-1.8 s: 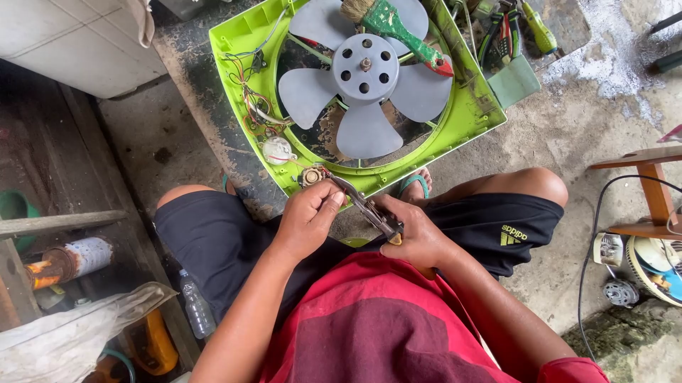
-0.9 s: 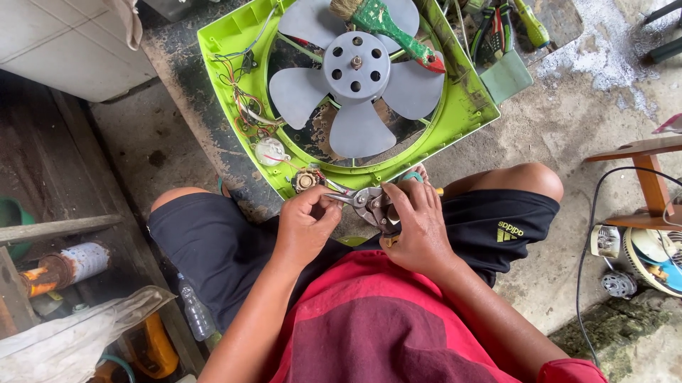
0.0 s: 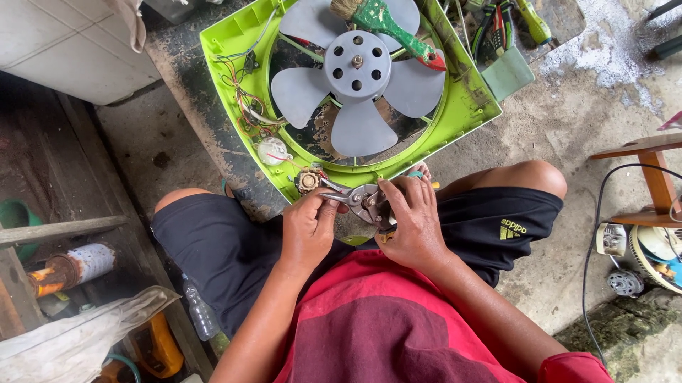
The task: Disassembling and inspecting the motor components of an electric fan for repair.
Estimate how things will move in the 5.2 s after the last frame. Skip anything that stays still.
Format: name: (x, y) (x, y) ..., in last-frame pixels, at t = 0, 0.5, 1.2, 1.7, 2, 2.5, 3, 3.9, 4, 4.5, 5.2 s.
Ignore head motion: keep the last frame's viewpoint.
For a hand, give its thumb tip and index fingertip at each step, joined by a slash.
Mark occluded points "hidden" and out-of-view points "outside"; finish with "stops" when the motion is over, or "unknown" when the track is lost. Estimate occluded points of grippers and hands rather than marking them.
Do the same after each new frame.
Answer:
small electric motor with wires: (310, 182) (310, 182) (314, 184) (319, 187) (319, 187) (319, 193) (315, 192) (356, 138) (361, 143) (363, 161) (340, 167)
tin snips with yellow handle: (368, 200) (367, 202) (370, 212) (429, 192) (470, 131) (439, 38) (451, 44) (450, 36) stops
left hand: (334, 194)/(343, 204) (335, 196)/(342, 204) (334, 201)/(340, 214) (346, 220)/(353, 201) (314, 201)/(311, 181) (325, 204)/(315, 180) (329, 198)/(311, 183) (341, 123)/(323, 122) (341, 125)/(330, 125) (366, 181)/(331, 141) (345, 176)/(330, 155)
right hand: (382, 233)/(380, 181) (384, 225)/(380, 184) (379, 248)/(363, 204) (400, 226)/(412, 183) (454, 160)/(478, 108) (460, 21)/outside (424, 89)/(432, 68) (406, 177)/(413, 147) (379, 194)/(399, 136) (377, 195)/(390, 154) (358, 202)/(385, 167)

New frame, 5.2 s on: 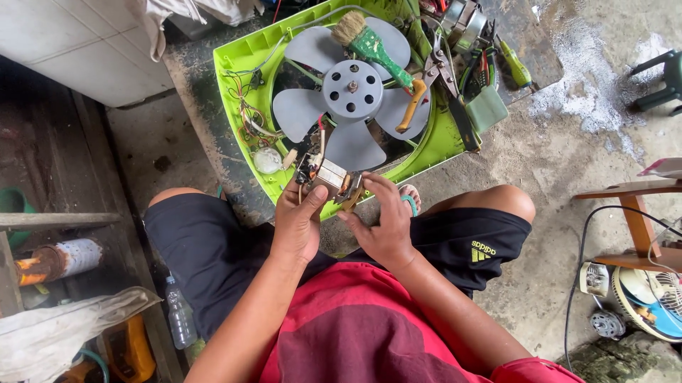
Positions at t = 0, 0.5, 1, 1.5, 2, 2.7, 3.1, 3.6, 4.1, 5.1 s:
small electric motor with wires: (327, 178) (323, 174) (327, 171) (324, 175) (331, 189) (311, 202) (342, 210) (339, 213) (330, 206) (253, 162)
left hand: (331, 186)/(319, 166) (324, 182)/(313, 170) (331, 179)/(318, 160) (323, 182)/(311, 171) (334, 192)/(322, 190) (319, 210)/(308, 184) (324, 216)/(349, 198) (331, 206)/(344, 199) (312, 215)/(330, 198) (243, 163)/(224, 150)
right hand: (340, 211)/(367, 181) (367, 201)/(350, 203) (369, 215)/(359, 198) (364, 216)/(354, 193) (343, 221)/(360, 185) (334, 243)/(332, 224) (362, 234)/(366, 212) (351, 240)/(352, 209) (331, 229)/(346, 196) (335, 189)/(329, 170)

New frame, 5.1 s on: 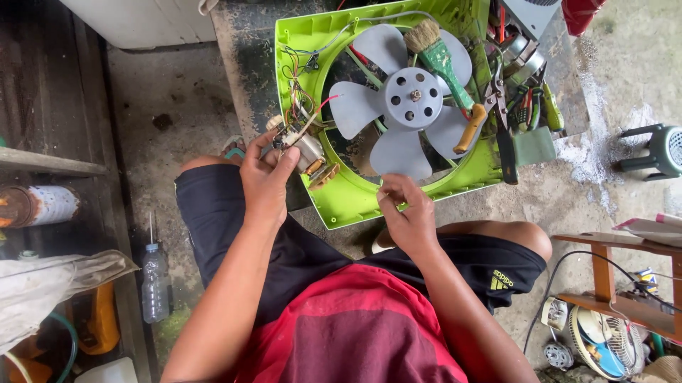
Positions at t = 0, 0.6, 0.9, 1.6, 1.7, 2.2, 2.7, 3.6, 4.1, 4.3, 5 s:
small electric motor with wires: (305, 153) (294, 154) (293, 154) (314, 169) (317, 169) (320, 179) (327, 185) (344, 208) (383, 152) (416, 98) (426, 74)
left hand: (295, 152)/(276, 134) (283, 148)/(268, 139) (281, 147)/(268, 140) (318, 172)/(294, 142) (314, 178)/(294, 149) (327, 194)/(305, 148) (331, 201)/(308, 143) (345, 228)/(339, 205) (383, 158)/(376, 152) (427, 107)/(405, 101) (443, 96)/(404, 78)
right hand: (381, 197)/(381, 178) (363, 201)/(361, 193) (364, 200)/(358, 193) (323, 203)/(341, 157) (320, 209)/(337, 163) (323, 223)/(343, 159) (340, 216)/(361, 169) (357, 202)/(374, 164) (452, 200)/(454, 184) (511, 216)/(515, 203) (509, 216)/(516, 207)

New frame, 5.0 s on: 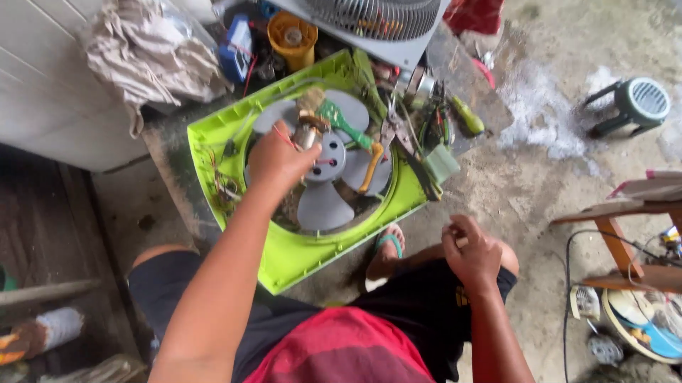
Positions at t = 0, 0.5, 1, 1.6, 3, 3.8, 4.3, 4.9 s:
small electric motor with wires: (307, 136) (321, 150) (316, 147) (319, 139) (325, 139) (331, 135) (310, 141) (312, 140)
tin snips with yellow handle: (392, 135) (392, 135) (392, 135) (392, 135) (375, 152) (372, 153) (368, 155) (368, 156)
green paintbrush: (336, 119) (336, 119) (336, 119) (336, 119) (379, 76) (379, 75) (372, 77) (372, 76)
left hand: (325, 150)/(293, 144) (324, 138)/(313, 146) (316, 137)/(310, 144) (320, 135)/(313, 135) (323, 131)/(315, 131) (330, 127)/(318, 124) (299, 132)/(294, 136) (304, 129)/(296, 134)
right hand: (449, 230)/(452, 219) (439, 233)/(446, 219) (426, 234)/(432, 219) (427, 233)/(430, 221) (377, 125)/(379, 105) (373, 123)/(380, 102) stops

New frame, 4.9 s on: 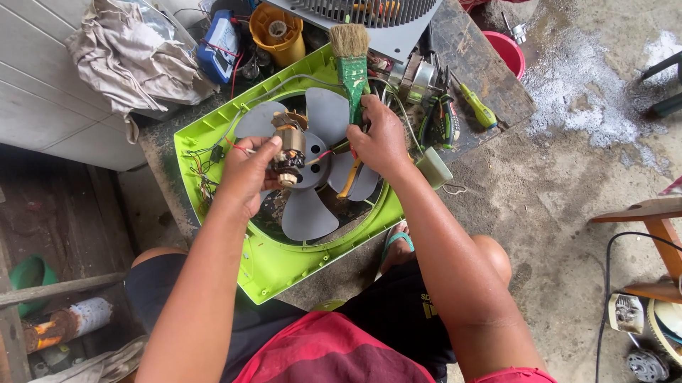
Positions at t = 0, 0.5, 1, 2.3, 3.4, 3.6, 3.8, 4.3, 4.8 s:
small electric motor with wires: (289, 148) (293, 147) (299, 154) (301, 153) (300, 157) (298, 157) (298, 157) (288, 163) (276, 164)
tin snips with yellow handle: (357, 161) (356, 163) (357, 163) (355, 171) (381, 136) stops
green paintbrush: (353, 74) (354, 73) (353, 73) (335, 94) stops
green and black pliers: (436, 123) (436, 123) (436, 123) (436, 123) (435, 126) (435, 123) (437, 118) (442, 114) (478, 103)
left hand: (278, 138)/(273, 142) (288, 139)/(280, 142) (295, 148)/(290, 154) (297, 146)/(294, 154) (299, 151)/(297, 157) (297, 149)/(297, 156) (292, 151)/(292, 158) (278, 159)/(279, 166) (266, 163)/(267, 168)
right hand: (353, 128)/(361, 102) (353, 129)/(362, 101) (353, 130)/(361, 102) (346, 138)/(347, 106) (432, 129)/(449, 118) (434, 130)/(446, 120) (431, 134)/(446, 122) (447, 123)/(455, 118) (499, 93)/(501, 93)

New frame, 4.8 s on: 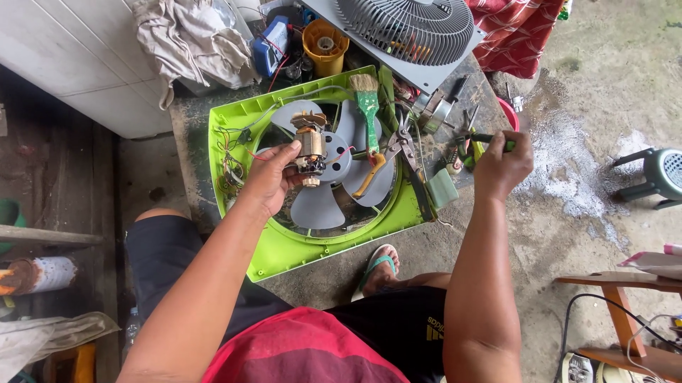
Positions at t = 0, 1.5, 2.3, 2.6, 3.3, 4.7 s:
small electric motor with wires: (309, 147) (231, 193) (235, 256) (225, 278) (206, 275) (201, 257)
green and black pliers: (485, 139) (460, 142) (456, 148) stops
left hand: (301, 143)/(299, 149) (225, 197)/(219, 193) (231, 250)/(238, 241) (229, 271)/(231, 256) (177, 266)/(204, 269) (196, 256)/(187, 242)
right hand: (503, 135)/(505, 135) (443, 157)/(447, 147) (454, 165)/(450, 163) (235, 311)/(228, 254) (208, 299)/(221, 268) (294, 297)/(287, 288)

